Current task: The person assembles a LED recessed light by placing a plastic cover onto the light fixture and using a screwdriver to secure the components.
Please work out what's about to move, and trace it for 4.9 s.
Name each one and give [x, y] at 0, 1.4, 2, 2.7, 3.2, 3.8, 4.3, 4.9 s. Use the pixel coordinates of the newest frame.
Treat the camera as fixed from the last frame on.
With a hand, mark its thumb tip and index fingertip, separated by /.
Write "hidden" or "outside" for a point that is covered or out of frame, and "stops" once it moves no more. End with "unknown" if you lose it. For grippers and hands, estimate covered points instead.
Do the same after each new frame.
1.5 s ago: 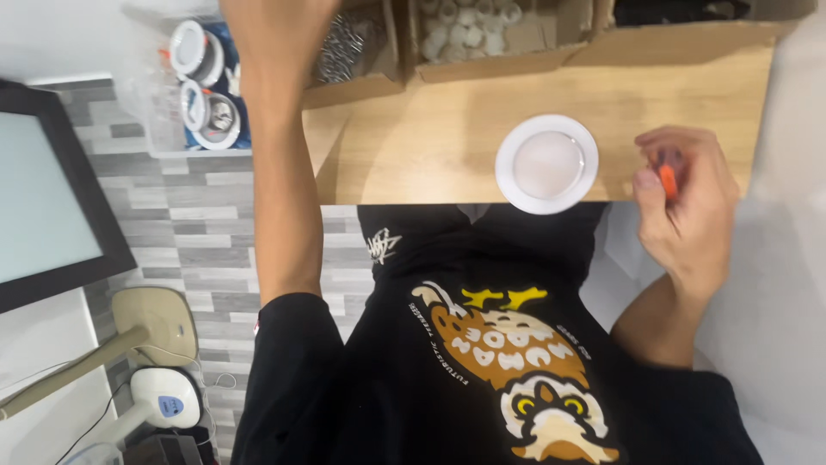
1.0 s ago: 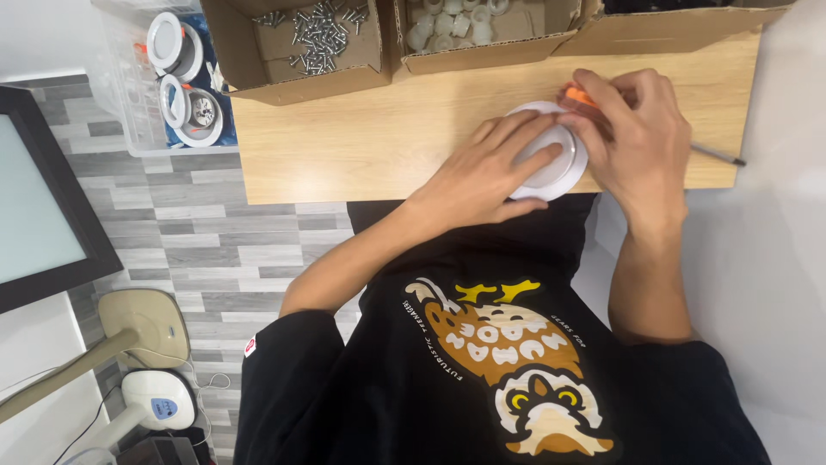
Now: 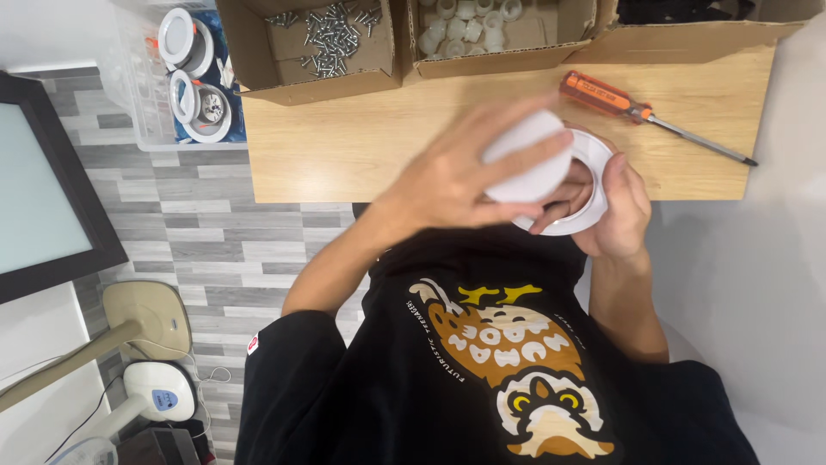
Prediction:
white plastic trim ring: [563, 182] [533, 155] [505, 160] hidden hidden hidden hidden hidden
white round diffuser disc: [527, 158] [455, 8] stops
white plastic trim ring: [183, 97] [183, 97] [183, 97] [183, 97] [183, 97] hidden hidden [218, 112]
left hand: [549, 210]/[562, 141] [498, 173]/[507, 131] [477, 167]/[475, 174] [462, 183]/[461, 164] [425, 184]/[427, 170] [169, 90]/[166, 83] [226, 87]/[198, 85] [247, 98]/[210, 81]
right hand: [620, 157]/[561, 134] [583, 165]/[569, 169] [558, 158]/[557, 145] unknown

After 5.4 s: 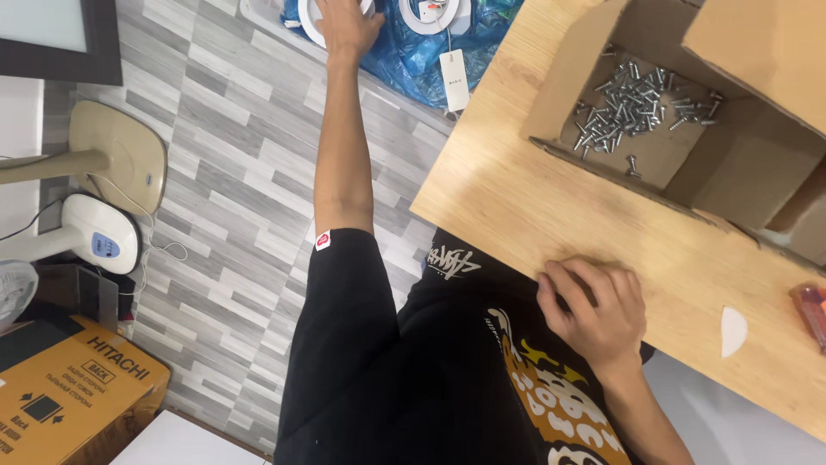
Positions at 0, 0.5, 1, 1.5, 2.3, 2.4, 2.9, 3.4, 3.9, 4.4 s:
orange-handled screwdriver: [813, 316] [813, 316] [813, 316] [813, 316] [813, 316] [810, 341] outside [816, 388] [814, 388] [808, 385]
white plastic trim ring: [332, 13] [348, 103] [615, 302] [603, 266] [615, 276] [617, 276] [565, 237] stops
grey LED housing with orange clips: hidden [368, 105] [622, 309] [670, 315] [695, 319] stops
left hand: [374, 16]/outside [396, 127]/[379, 109] [634, 378]/[581, 343] [624, 303]/[585, 303] [634, 313]/[643, 273] [630, 311]/[645, 272] [514, 278]/[596, 272] [671, 373]/[715, 336] [691, 350]/[732, 308] [692, 351]/[726, 305]
right hand: [543, 268]/[548, 268] [550, 285]/[559, 285] [623, 347]/[668, 306] [688, 341]/[727, 313] [818, 360]/outside [818, 347]/outside outside outside outside outside

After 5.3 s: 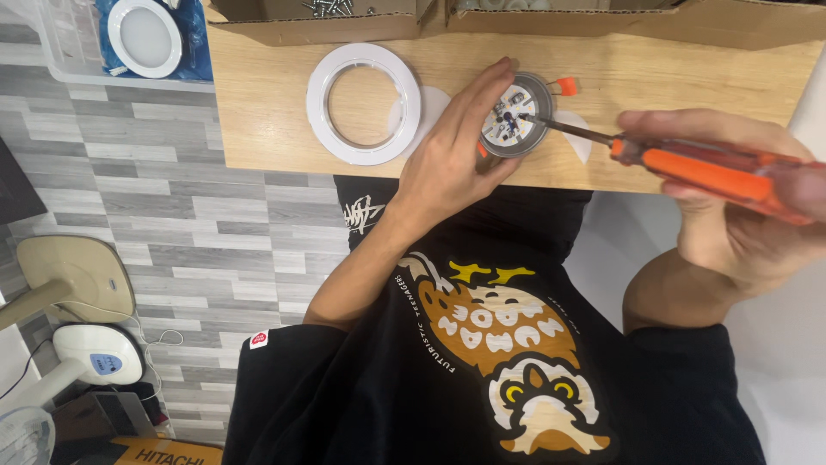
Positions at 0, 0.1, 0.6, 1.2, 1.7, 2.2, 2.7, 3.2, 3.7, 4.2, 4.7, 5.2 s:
orange-handled screwdriver: [652, 155] [641, 151] [639, 134] [671, 124] [637, 138] [611, 162] [682, 111] [672, 109] [638, 134] [606, 159] [649, 123] [663, 138]
right hand: [670, 178]/[647, 124] [687, 186]/[641, 156] [635, 143]/[604, 114] [663, 142]/[706, 78] [626, 158]/[586, 105] [678, 183]/[582, 140] [678, 119]/[679, 119] [651, 109]/[712, 114] [688, 138]/[587, 125] [679, 193]/[577, 137] [656, 131]/[648, 146] [638, 161]/[653, 137]

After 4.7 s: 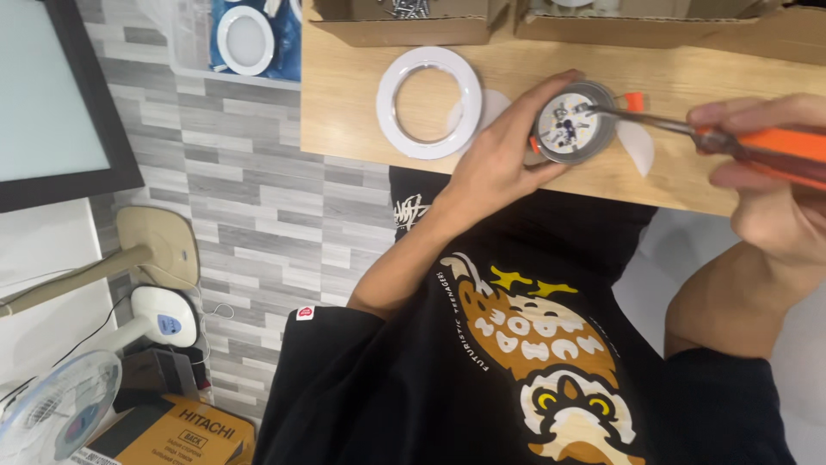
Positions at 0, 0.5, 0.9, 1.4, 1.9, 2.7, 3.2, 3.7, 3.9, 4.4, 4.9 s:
orange-handled screwdriver: [723, 138] [737, 152] [731, 145] [726, 157] [810, 167] [708, 175] [692, 161] [737, 223] [759, 268] [720, 243] [724, 241]
grey LED housing with orange clips: [574, 121] [574, 123] [575, 124] [577, 124] [580, 119] [594, 167] [597, 146] [573, 115] [561, 106] [542, 92] [541, 96]
left hand: [579, 164]/[569, 82] [584, 165]/[570, 83] [579, 162]/[572, 81] [578, 161]/[573, 81] [583, 157]/[554, 117] [584, 192]/[531, 150] [588, 161]/[550, 118] [554, 147]/[517, 122] [541, 131]/[502, 119] [536, 125]/[485, 111] [537, 129]/[484, 116]
right hand: [730, 146]/[720, 161] [706, 173]/[725, 150] [707, 167]/[715, 130] [685, 176]/[694, 144] [810, 151]/outside [631, 178]/[678, 159] [624, 167]/[682, 138] [749, 227]/[729, 185] outside/[771, 257] [809, 314]/[824, 279] [813, 314]/[825, 277]

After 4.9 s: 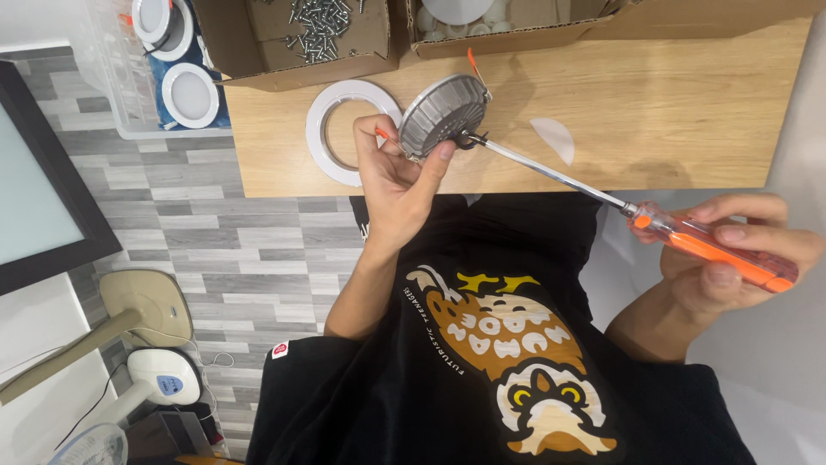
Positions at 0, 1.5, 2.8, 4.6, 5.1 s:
orange-handled screwdriver: [641, 217] [553, 259] [553, 318] [628, 155] [608, 135]
grey LED housing with orange clips: [443, 115] [399, 180] [415, 244] outside hidden
left hand: [447, 145]/[395, 142] [414, 213]/[348, 223] [433, 269]/[363, 296] outside outside
right hand: [725, 273]/[734, 235] [578, 281]/[596, 266] [572, 329]/[590, 322] [643, 188]/[660, 164] [623, 162]/[642, 147]

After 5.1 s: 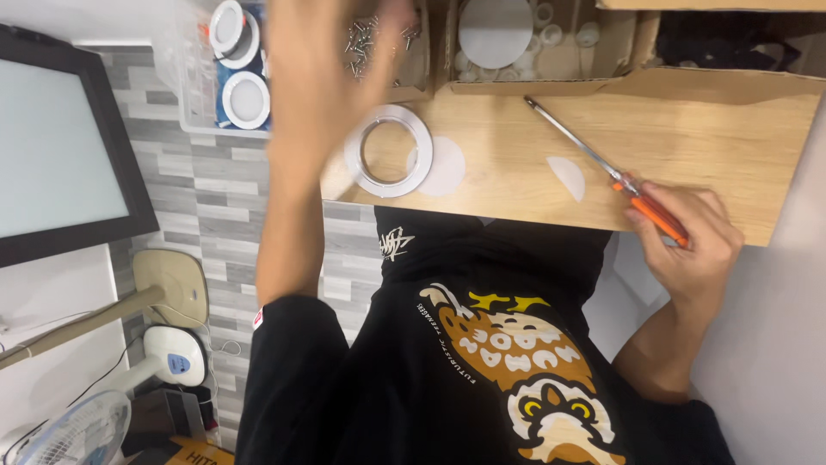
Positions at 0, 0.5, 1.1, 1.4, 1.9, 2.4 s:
orange-handled screwdriver: [616, 176] [617, 154] [623, 156] [618, 153] [615, 146] [623, 141]
white plastic trim ring: [388, 151] [388, 151] [388, 151] [388, 151] [421, 165] [505, 210]
thin translucent white disc: [435, 165] [464, 194] [514, 74] [514, 25] stops
left hand: [394, 5]/outside [468, 228]/[481, 224] [490, 122]/[512, 79] [456, 152]/[441, 132] [410, 211]/[420, 197] [465, 199]/[484, 208]
right hand: [630, 203]/[648, 191] [641, 173]/[648, 168] [639, 172]/[645, 171] [646, 171]/[647, 168] [642, 176]/[651, 167] [546, 210]/[548, 192]

